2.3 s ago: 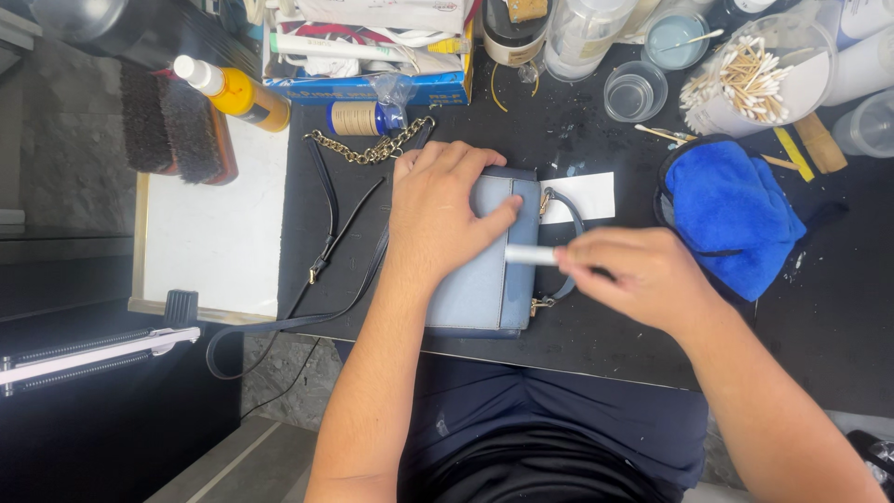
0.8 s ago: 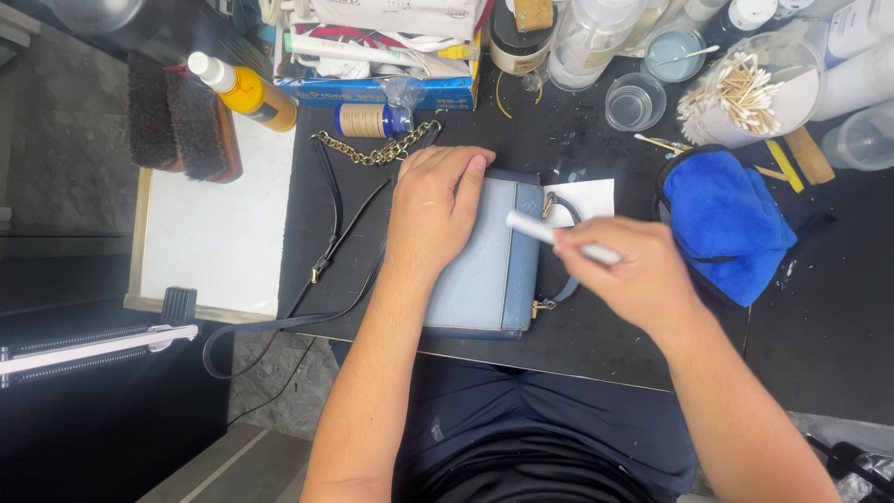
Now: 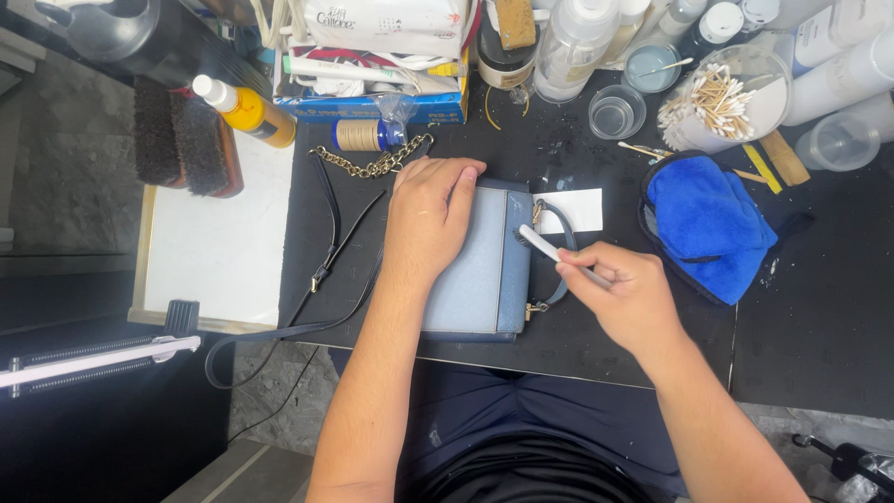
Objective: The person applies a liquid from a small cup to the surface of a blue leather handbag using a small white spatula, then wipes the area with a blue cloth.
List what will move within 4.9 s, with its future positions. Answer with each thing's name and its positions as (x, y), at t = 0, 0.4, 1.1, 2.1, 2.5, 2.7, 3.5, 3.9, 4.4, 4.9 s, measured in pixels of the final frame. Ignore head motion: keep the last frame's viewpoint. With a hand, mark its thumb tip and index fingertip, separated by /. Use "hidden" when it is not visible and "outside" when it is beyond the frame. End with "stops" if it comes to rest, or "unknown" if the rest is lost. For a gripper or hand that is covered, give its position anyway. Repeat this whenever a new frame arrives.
small white spatula brush: (564, 258) (557, 257) (557, 249) (637, 127) (636, 128) (642, 128) (565, 253) (567, 227) (562, 210) (561, 290)
right hand: (560, 262)/(558, 251) (559, 269)/(558, 264) (556, 252)/(560, 243) (638, 137)/(642, 127) (639, 138)/(641, 125) (643, 141)/(646, 127) (568, 264)/(564, 256) (568, 243)/(567, 234) (564, 221)/(564, 212) (563, 297)/(563, 288)

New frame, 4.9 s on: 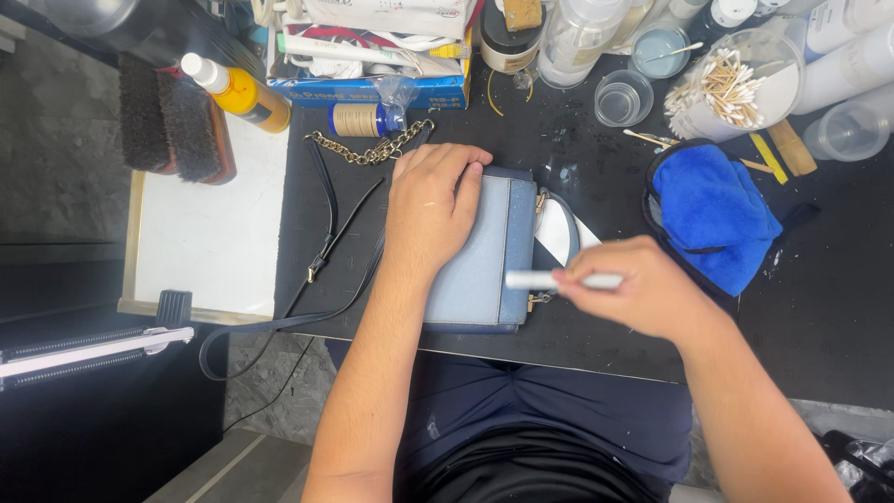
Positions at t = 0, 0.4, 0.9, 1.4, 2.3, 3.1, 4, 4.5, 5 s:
small white spatula brush: (563, 281) (559, 300) (564, 288) (571, 300) (651, 119) (567, 217) (596, 279) (550, 297) (572, 253)
left hand: (475, 165)/(485, 160) (476, 167)/(485, 161) (477, 169)/(486, 163) (488, 169)/(494, 160) (474, 156)/(472, 165) (474, 154)/(468, 166) (454, 144)/(468, 160) (476, 143)/(485, 158) (470, 140)/(482, 158)
right hand: (565, 288)/(565, 280) (566, 307)/(562, 296) (567, 307)/(566, 297) (575, 308)/(570, 298) (661, 137)/(660, 123) (571, 232)/(564, 211) (600, 285)/(596, 263) (570, 295)/(571, 287) (570, 271)/(570, 257)

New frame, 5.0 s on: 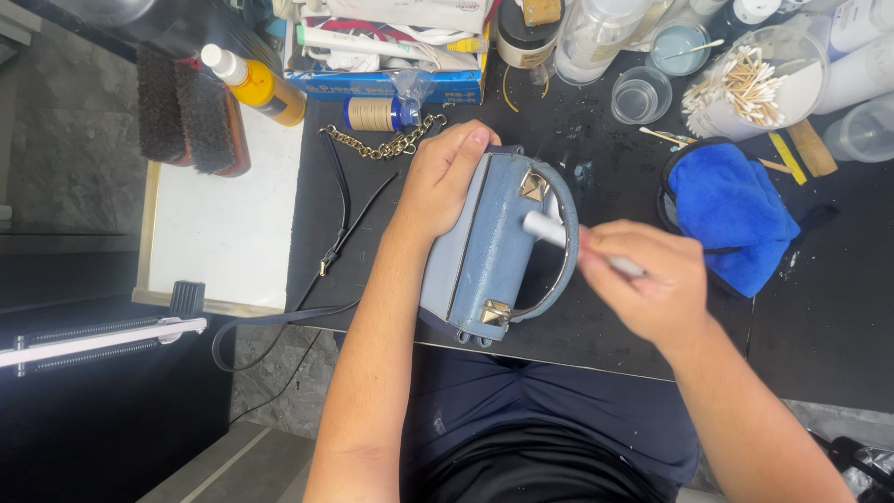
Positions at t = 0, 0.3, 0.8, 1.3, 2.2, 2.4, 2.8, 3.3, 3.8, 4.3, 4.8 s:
blue leather handbag: (483, 243) (491, 246) (496, 244) (493, 245) (493, 241) (494, 242) (493, 243) (489, 242) (499, 247) stops
small white spatula brush: (584, 246) (679, 185) (665, 105) (673, 107) (580, 255) (593, 239) (593, 237) (567, 296) (581, 279) (598, 253) (578, 287)
left hand: (483, 133)/(494, 151) (486, 131)/(496, 148) (489, 130)/(499, 148) (488, 130)/(500, 146) (491, 131)/(503, 147) (494, 132)/(504, 149) (491, 133)/(503, 147) (490, 131)/(501, 147) (498, 137)/(506, 152) stops
right hand: (581, 264)/(581, 250) (666, 201)/(672, 185) (671, 118)/(676, 108) (675, 116)/(685, 106) (586, 267)/(581, 253) (587, 267)/(584, 252) (586, 257)/(587, 249) (574, 289)/(576, 280) (586, 288)/(579, 274) (592, 274)/(587, 259) (596, 283)/(587, 269)

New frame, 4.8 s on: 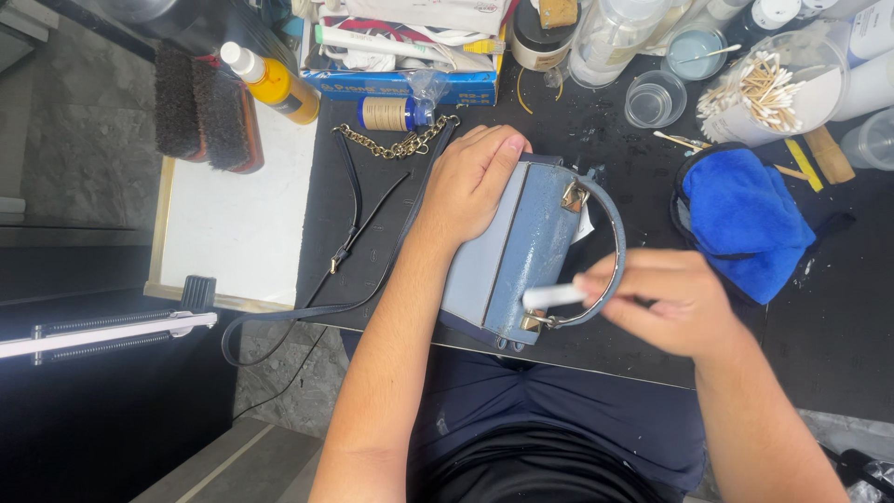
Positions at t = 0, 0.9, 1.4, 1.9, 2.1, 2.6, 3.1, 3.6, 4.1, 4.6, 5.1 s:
blue leather handbag: (510, 251) (519, 252) (521, 253) (528, 252) (530, 251) (531, 254) (532, 250) (520, 245) (508, 240) (508, 228) (504, 226)
small white spatula brush: (587, 292) (704, 211) (622, 208) (655, 215) (653, 213) (652, 213) (649, 245) (637, 252) (641, 238) (650, 271) (650, 271)
left hand: (516, 140)/(521, 154) (530, 145)/(532, 159) (542, 154)/(537, 165) (557, 156)/(547, 166) (560, 156)/(548, 166) (568, 162)/(551, 168) (566, 160)/(551, 166) (528, 139)/(528, 156) (513, 136)/(515, 150) (500, 128)/(485, 146) (499, 127)/(485, 147)
right hand: (605, 289)/(595, 274) (712, 217)/(709, 193) (638, 215)/(639, 194) (658, 222)/(663, 205) (654, 227)/(657, 210) (646, 240)/(645, 219) (655, 253)/(653, 232) (638, 261)/(640, 242) (636, 250)/(644, 234) (741, 110)/(751, 123) (723, 45)/(725, 30)

